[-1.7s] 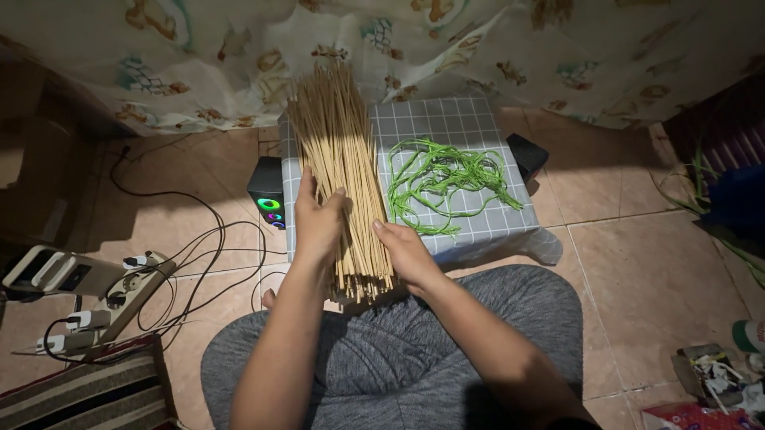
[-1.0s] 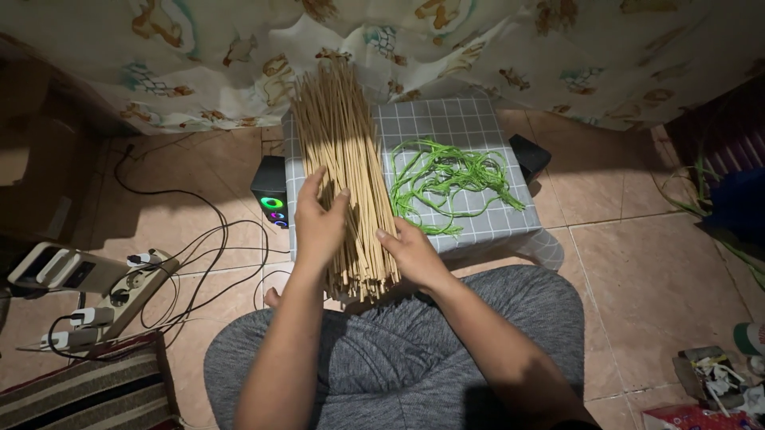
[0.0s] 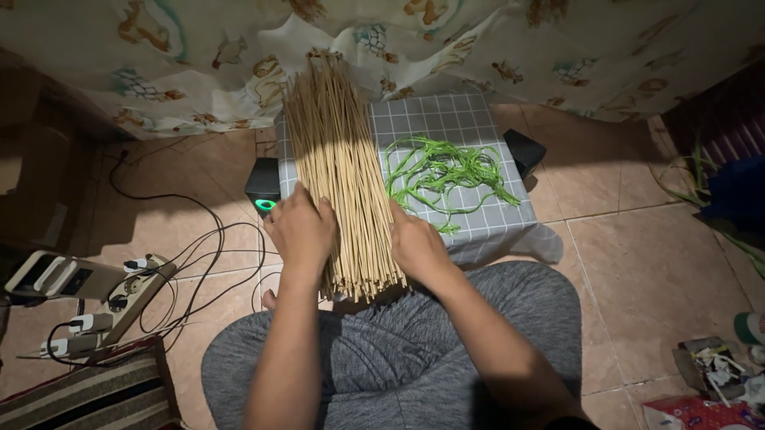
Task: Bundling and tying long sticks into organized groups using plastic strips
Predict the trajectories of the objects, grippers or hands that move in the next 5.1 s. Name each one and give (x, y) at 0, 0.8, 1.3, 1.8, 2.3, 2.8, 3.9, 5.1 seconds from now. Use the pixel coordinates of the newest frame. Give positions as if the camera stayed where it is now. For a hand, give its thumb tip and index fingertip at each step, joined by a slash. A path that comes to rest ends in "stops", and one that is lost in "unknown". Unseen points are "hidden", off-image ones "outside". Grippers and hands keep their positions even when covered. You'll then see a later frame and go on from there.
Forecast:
small bundle of long sticks: hidden hidden hidden hidden hidden hidden (307, 173) (304, 155)
left hand: (326, 201)/(301, 185) (317, 192)/(292, 193) (321, 191)/(299, 195) (324, 186)/(304, 190) (333, 193)/(305, 190) (326, 187)/(308, 188) (327, 188)/(315, 193) (326, 171)/(314, 166)
right hand: (394, 224)/(392, 199) (378, 226)/(387, 201) (375, 231)/(383, 202) (374, 235)/(380, 204) (367, 237)/(374, 201) (346, 248)/(347, 215) (345, 246)/(352, 213) (351, 241)/(347, 214)

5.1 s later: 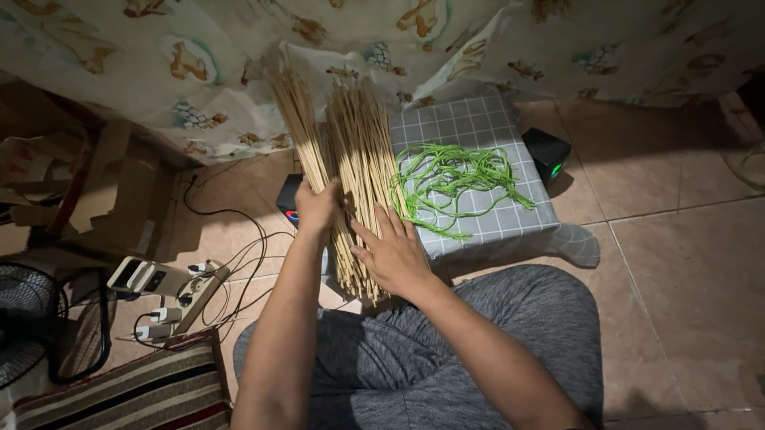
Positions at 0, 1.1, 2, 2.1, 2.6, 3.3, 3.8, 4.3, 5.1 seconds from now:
small bundle of long sticks: (316, 171) (231, 157) (260, 143) (262, 151) (280, 160) (214, 180) (289, 149) (367, 126) (338, 141)
green plastic strip: hidden hidden hidden hidden hidden hidden (456, 186) (447, 152) (409, 166)
left hand: (335, 184)/(326, 180) (304, 183)/(293, 184) (308, 178)/(301, 173) (309, 178)/(308, 178) (329, 181)/(324, 174) (296, 180)/(289, 174) (327, 187)/(319, 176) (380, 193)/(378, 178) (376, 187)/(378, 192)
right hand: (353, 245)/(353, 221) (366, 242)/(353, 215) (382, 225)/(379, 213) (383, 225)/(385, 207) (360, 234)/(357, 223) (419, 197)/(424, 192) (441, 185)/(442, 182) (446, 142)/(439, 134) (406, 173)/(400, 162)

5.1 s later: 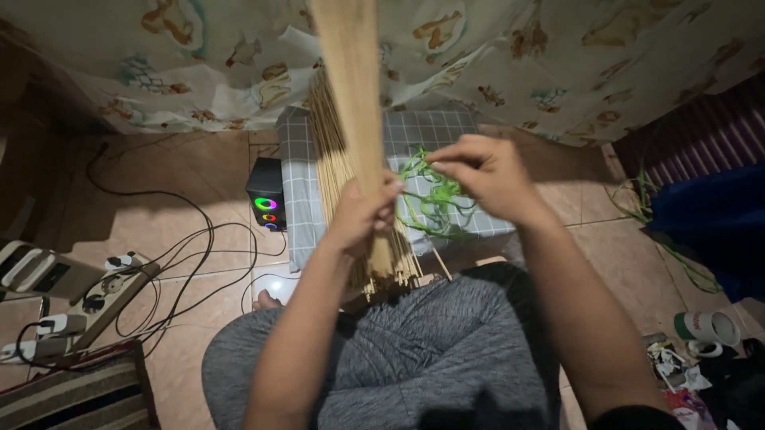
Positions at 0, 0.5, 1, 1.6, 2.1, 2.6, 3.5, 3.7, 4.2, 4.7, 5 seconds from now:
small bundle of long sticks: (362, 129) (269, 125) (206, 133) (245, 132) (278, 134) (239, 134) (309, 152) (312, 146) (272, 191) (332, 323) (355, 416)
green plastic strip: (418, 165) (455, 150) (338, 171) (489, 266) (537, 275) (533, 274) (581, 311) (678, 381) (688, 388) (669, 304) (537, 276)
left hand: (399, 181)/(396, 186) (324, 154)/(327, 158) (282, 151)/(280, 145) (312, 155)/(312, 146) (336, 164)/(334, 155) (310, 160)/(308, 162) (404, 207)/(399, 209) (407, 210)/(405, 212) (453, 270)/(452, 213) (411, 333)/(399, 330) (479, 381)/(456, 336)
right hand: (438, 169)/(433, 158) (614, 155)/(606, 138) unknown

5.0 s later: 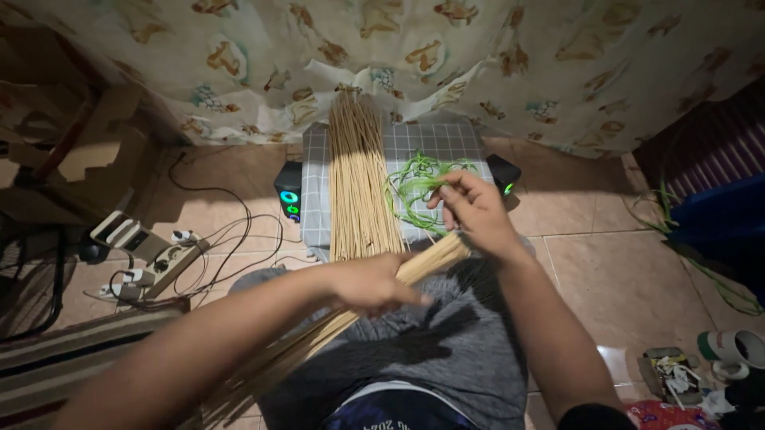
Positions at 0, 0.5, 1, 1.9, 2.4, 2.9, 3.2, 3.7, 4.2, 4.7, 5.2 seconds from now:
small bundle of long sticks: (335, 319) (349, 290) (237, 196) (263, 231) (234, 226) (238, 221) (251, 225) (253, 242) (256, 248) (293, 274) (348, 316)
green plastic strip: (424, 186) (411, 254) (422, 246) (436, 263) (398, 251) (397, 237) (406, 227) (408, 234) (394, 214) (413, 260) (407, 243)
left hand: (424, 300)/(421, 281) (423, 254)/(423, 248) (375, 203)/(373, 207) (400, 251)/(397, 249) (364, 240)/(365, 235) (363, 225)/(361, 231) (368, 217)/(366, 224) (366, 228)/(368, 230) (357, 215)/(356, 221) (393, 266)/(380, 261) (387, 229)/(394, 237)
right hand: (446, 190)/(438, 182) (414, 248)/(409, 245) (450, 254)/(448, 255) (424, 236)/(421, 234) (434, 263)/(439, 271) (428, 258)/(430, 266) (426, 264)/(424, 269) (418, 296)/(416, 305) (410, 284)/(415, 297) (413, 235)/(411, 242) (439, 256)/(432, 238)

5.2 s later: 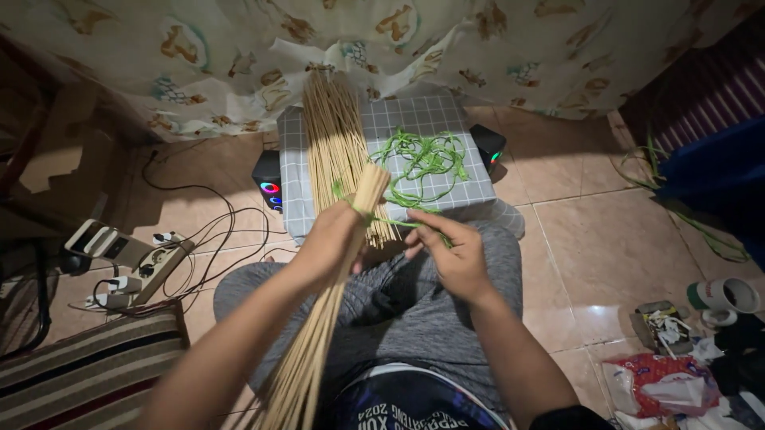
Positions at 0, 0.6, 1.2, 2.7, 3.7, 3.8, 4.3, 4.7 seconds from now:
small bundle of long sticks: (329, 299) (319, 278) (330, 282) (372, 298) (372, 281) (369, 279) (366, 282) (363, 287)
green plastic strip: (371, 217) (333, 191) (350, 200) (396, 207) (403, 204) (405, 202) (408, 213) (413, 198)
left hand: (361, 205)/(371, 213) (310, 167)/(332, 201) (329, 174)/(349, 212) (368, 200)/(395, 179) (400, 209)/(400, 165) (396, 215)/(395, 184) (389, 188)/(400, 193) (407, 208)/(403, 198)
right hand: (419, 228)/(410, 210) (428, 211)/(420, 230) (442, 186)/(436, 193) (381, 154)/(354, 173) (411, 201)/(404, 202) (416, 201)/(410, 201) (391, 206)/(389, 205) (401, 189)/(395, 190)

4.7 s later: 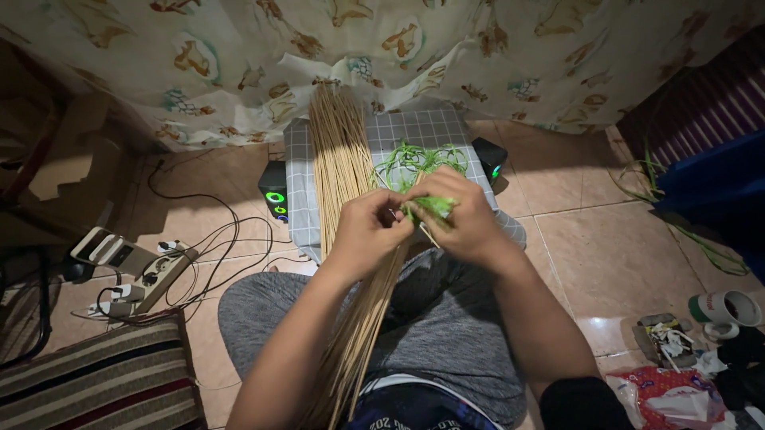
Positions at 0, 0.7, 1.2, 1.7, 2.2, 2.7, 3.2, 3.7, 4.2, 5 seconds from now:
small bundle of long sticks: (371, 296) (378, 282) (372, 284) (367, 288) (365, 293) (365, 292) (366, 291) (363, 288) (361, 289) (358, 292)
green plastic strip: (420, 209) (411, 198) (407, 197) (401, 202) (397, 209) (396, 214) (396, 209) stops
left hand: (413, 219)/(409, 209) (404, 195)/(403, 193) (398, 195)/(399, 188) (389, 204)/(391, 198) (390, 211)/(397, 212) (379, 223)/(388, 214) (376, 202)/(385, 195) (365, 192)/(369, 195) (357, 197)/(362, 193) (400, 266)/(402, 259)
right hand: (408, 201)/(402, 201) (416, 180)/(413, 179) (446, 213)/(452, 194) (404, 199)/(404, 198) (406, 208)/(403, 206) (399, 218)/(406, 221) (404, 202)/(406, 212) (417, 207)/(422, 225) (423, 204)/(425, 218) (438, 191)/(435, 199)

